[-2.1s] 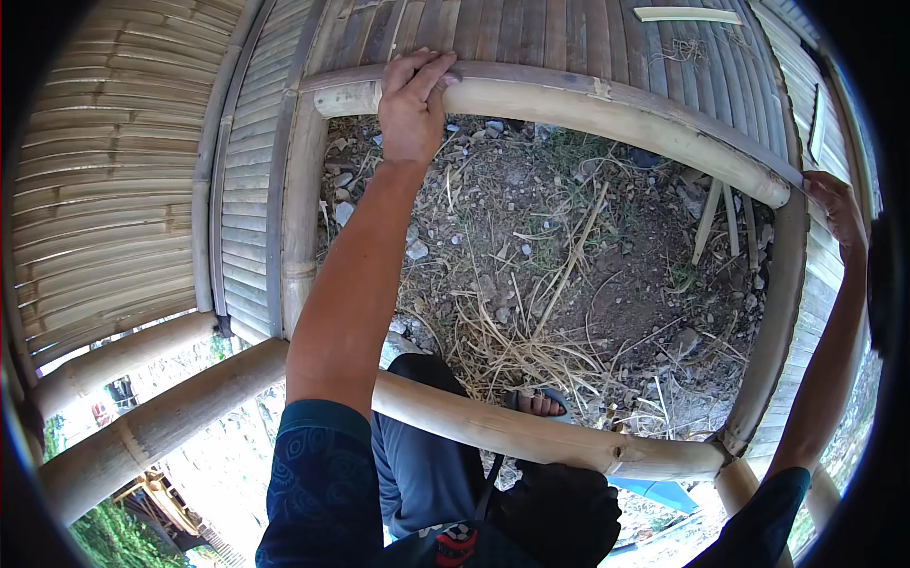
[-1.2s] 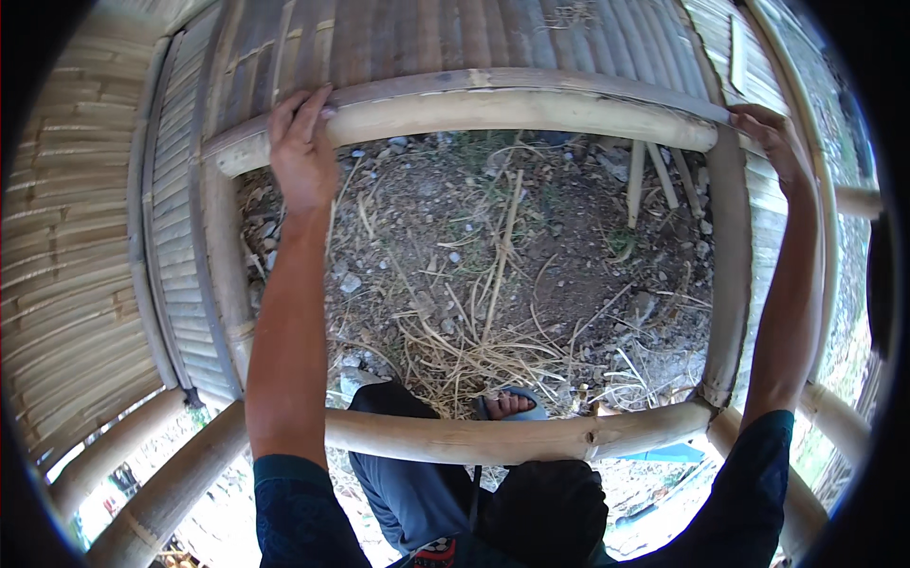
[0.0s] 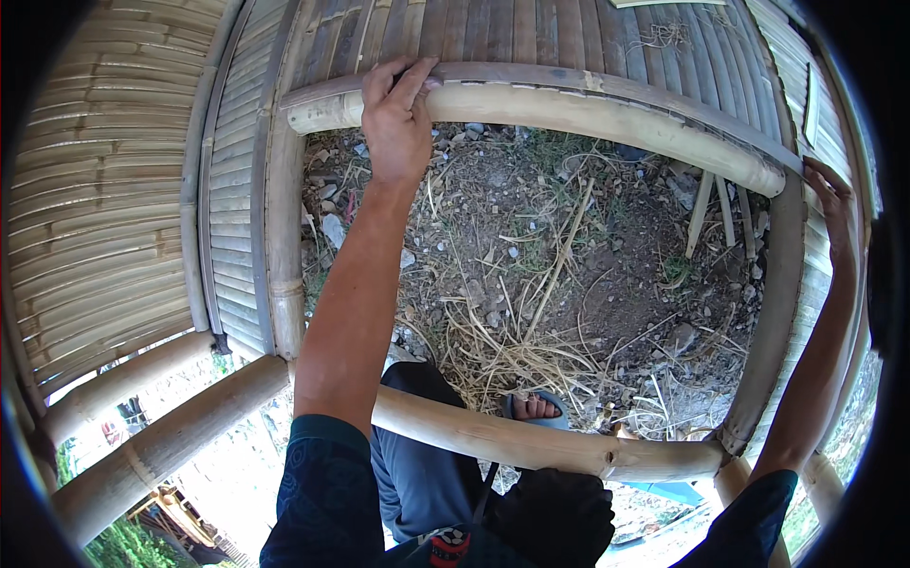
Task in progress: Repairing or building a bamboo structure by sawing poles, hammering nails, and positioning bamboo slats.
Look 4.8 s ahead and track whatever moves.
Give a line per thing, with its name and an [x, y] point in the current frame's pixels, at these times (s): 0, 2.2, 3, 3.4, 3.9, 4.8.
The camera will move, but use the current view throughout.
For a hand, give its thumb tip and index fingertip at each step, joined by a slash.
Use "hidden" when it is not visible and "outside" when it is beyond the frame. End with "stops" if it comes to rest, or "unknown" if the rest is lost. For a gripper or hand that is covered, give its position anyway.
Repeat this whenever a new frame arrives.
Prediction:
long flat bamboo slat: [562, 78] [624, 87] [646, 97] [666, 132] [657, 294] [570, 513]
left hand: [423, 77]/[436, 54] [394, 77]/[404, 53] [373, 80]/[384, 55] [369, 82]/[384, 56] [761, 477]/[774, 420] outside
right hand: [813, 167]/[811, 156] [792, 165]/[793, 153] [817, 183]/[810, 180] [827, 247]/[817, 237] [781, 475]/[792, 453] [621, 486]/[636, 483]

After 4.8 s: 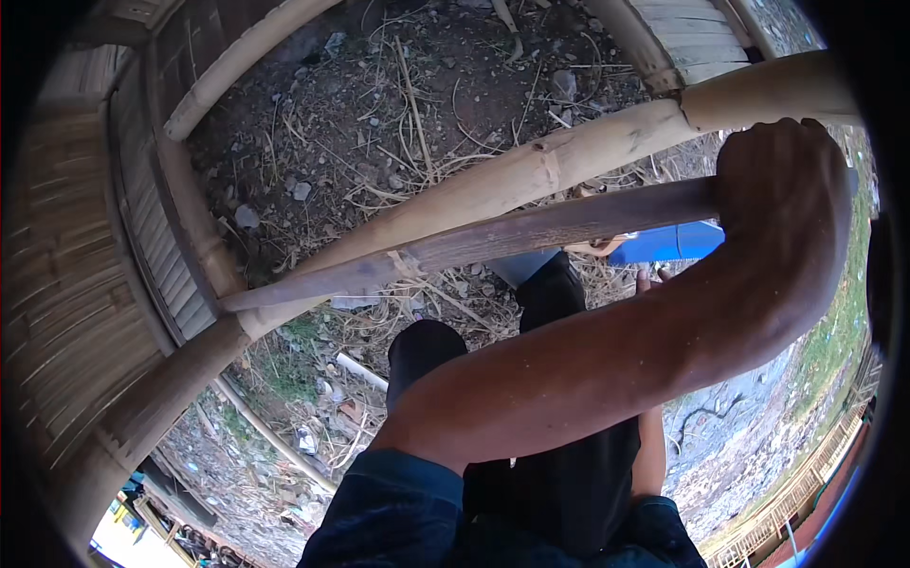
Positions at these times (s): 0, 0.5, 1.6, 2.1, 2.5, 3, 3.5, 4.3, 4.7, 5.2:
long flat bamboo slat: [547, 227] [399, 147] [407, 195] [412, 193] [413, 189] [413, 191] stops
hand saw with wooden handle: [651, 246] [651, 246] [752, 440] [695, 296] [640, 271] [629, 241] [631, 184] [645, 329] [647, 351] [646, 368]
left hand: [789, 172]/[760, 150] [633, 68]/[595, 69] [568, 124]/[549, 120] [563, 121]/[541, 116] [556, 118]/[537, 112] [552, 121]/[537, 113] [540, 167]/[524, 114] [507, 166]/[502, 128] stops
right hand: [642, 257]/[659, 251] [593, 259]/[618, 262] outside/[719, 553] [709, 467]/[685, 440] [656, 419]/[648, 408] [643, 405]/[641, 401] [648, 319]/[639, 334] [654, 473]/[645, 449] [646, 481]/[642, 469] [653, 502]/[643, 473]

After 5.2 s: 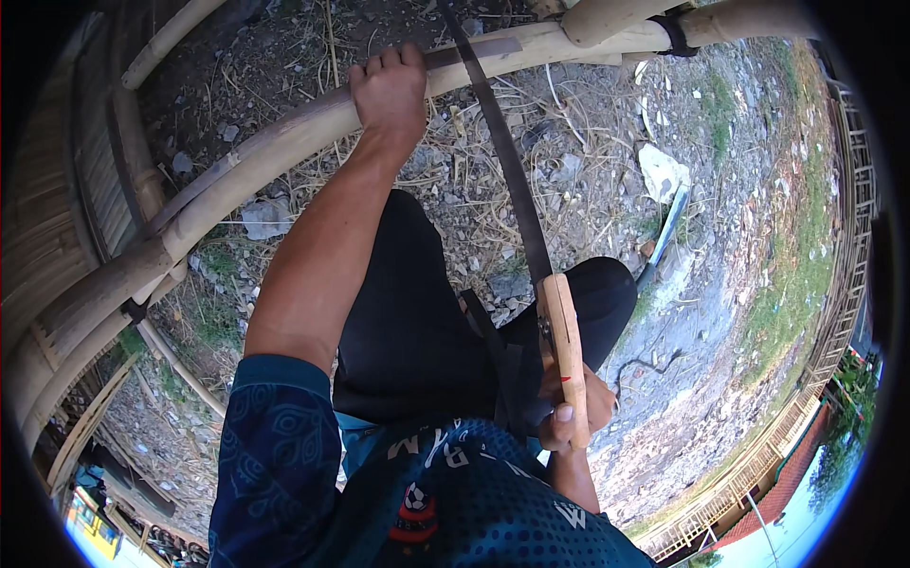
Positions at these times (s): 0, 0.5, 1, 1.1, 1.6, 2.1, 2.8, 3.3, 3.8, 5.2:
long flat bamboo slat: [313, 111] [313, 107] [316, 105] [316, 106] [313, 105] [314, 108] [302, 115] [301, 111] [295, 117] hidden
hand saw with wooden handle: [537, 256] [528, 201] [521, 193] [502, 112] [525, 177] [508, 126] [538, 98] [690, 311] [626, 241] hidden
right hand: [563, 405]/[552, 381] [555, 353]/[545, 346] [533, 310]/[530, 304] [521, 266]/[520, 265] [546, 299]/[537, 286] [535, 267]/[529, 268] [571, 227]/[563, 231] [705, 435]/[692, 420] [571, 305]/[581, 292] unknown

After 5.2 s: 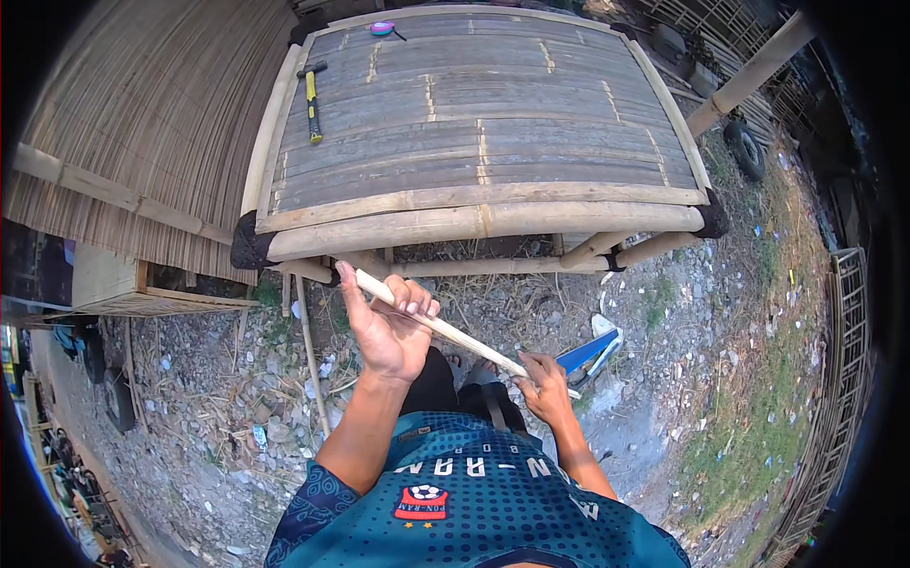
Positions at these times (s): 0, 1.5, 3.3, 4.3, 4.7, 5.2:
long flat bamboo slat: [444, 329] [465, 132] stops
hammer with yellow and black handle: [311, 99] [277, 141] hidden hidden [248, 133] [294, 174]
left hand: [331, 268]/[391, 308] [367, 255]/[363, 253] [326, 247]/[329, 243] [269, 214]/[270, 213] [174, 197]/[177, 191] [201, 291]/[209, 292]
right hand: [514, 380]/[528, 350] [324, 174]/[348, 180] unknown

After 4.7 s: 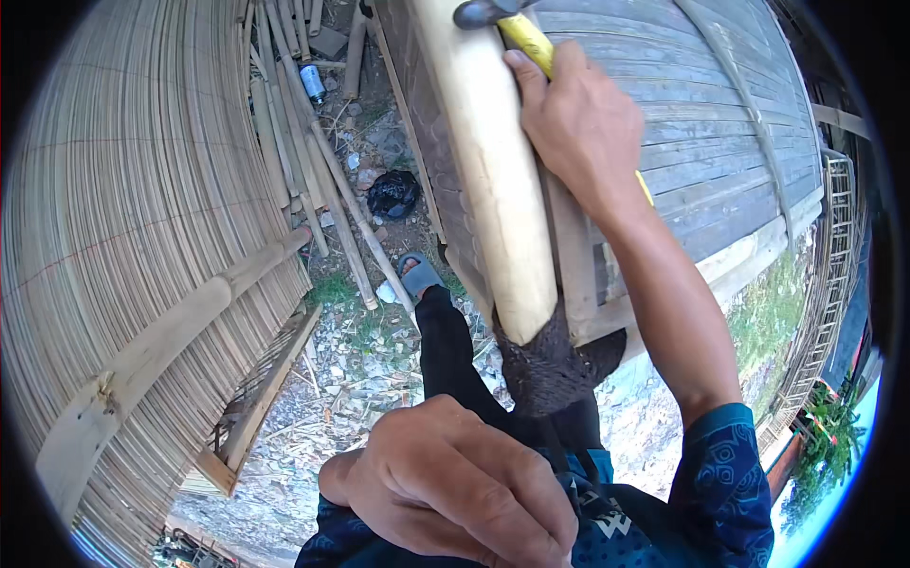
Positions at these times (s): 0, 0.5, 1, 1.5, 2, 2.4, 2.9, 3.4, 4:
long flat bamboo slat: [754, 106] [754, 106] [754, 106] [752, 176] [772, 248] [688, 275] [655, 228] [665, 213] [695, 264]
hammer with yellow and black handle: [562, 78] [730, 256] [765, 208] [749, 224] [770, 367] [695, 352] [668, 306] [659, 245] hidden
left hand: [500, 565]/[541, 563] [793, 522]/[794, 516] [849, 395]/[840, 422] [799, 321]/[795, 311] [774, 264]/[767, 254] [777, 266]/[757, 234] unknown
right hand: [514, 56]/[561, 71] [770, 293]/[767, 290] [783, 201]/[793, 189] [788, 222]/[789, 219] [771, 357]/[769, 353] [696, 346]/[697, 346] [667, 298]/[669, 297] [664, 249]/[667, 236] [704, 327]/[701, 336]

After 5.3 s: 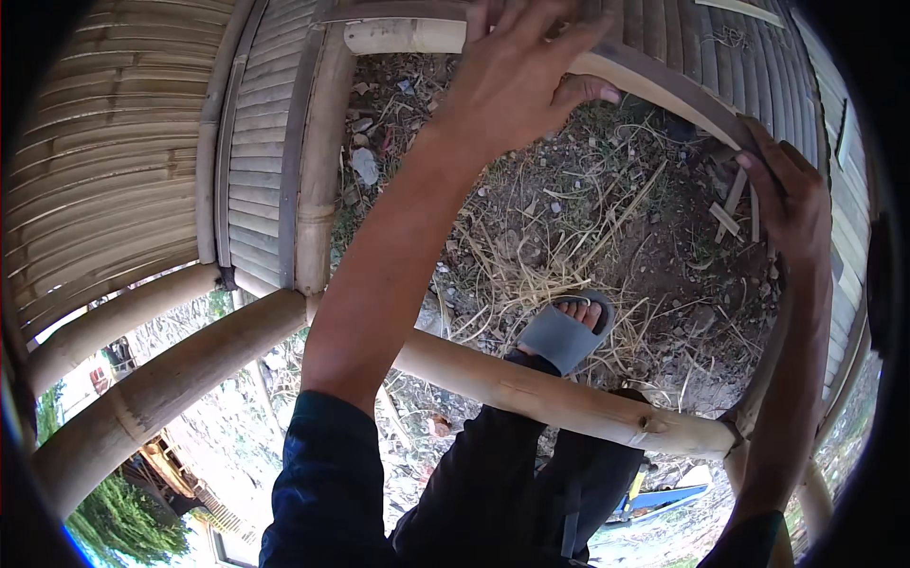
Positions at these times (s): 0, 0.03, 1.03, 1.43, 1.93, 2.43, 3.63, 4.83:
long flat bamboo slat: [611, 50] [608, 50] [640, 45] [665, 66] [634, 53] [612, 45] [615, 37] [666, 62]
left hand: [578, 71]/[601, 14] [577, 69]/[604, 18] [558, 35]/[592, 12] [546, 39]/[580, 19] [558, 38]/[588, 21] [569, 47]/[602, 28] [597, 39]/[607, 21] [590, 41]/[597, 20]
right hand: [740, 153]/[742, 115] [742, 147]/[742, 108] [718, 98]/[719, 81] [707, 98]/[711, 72] [711, 99]/[716, 73] [724, 102]/[725, 75] [726, 95]/[729, 72] [726, 103]/[730, 81]

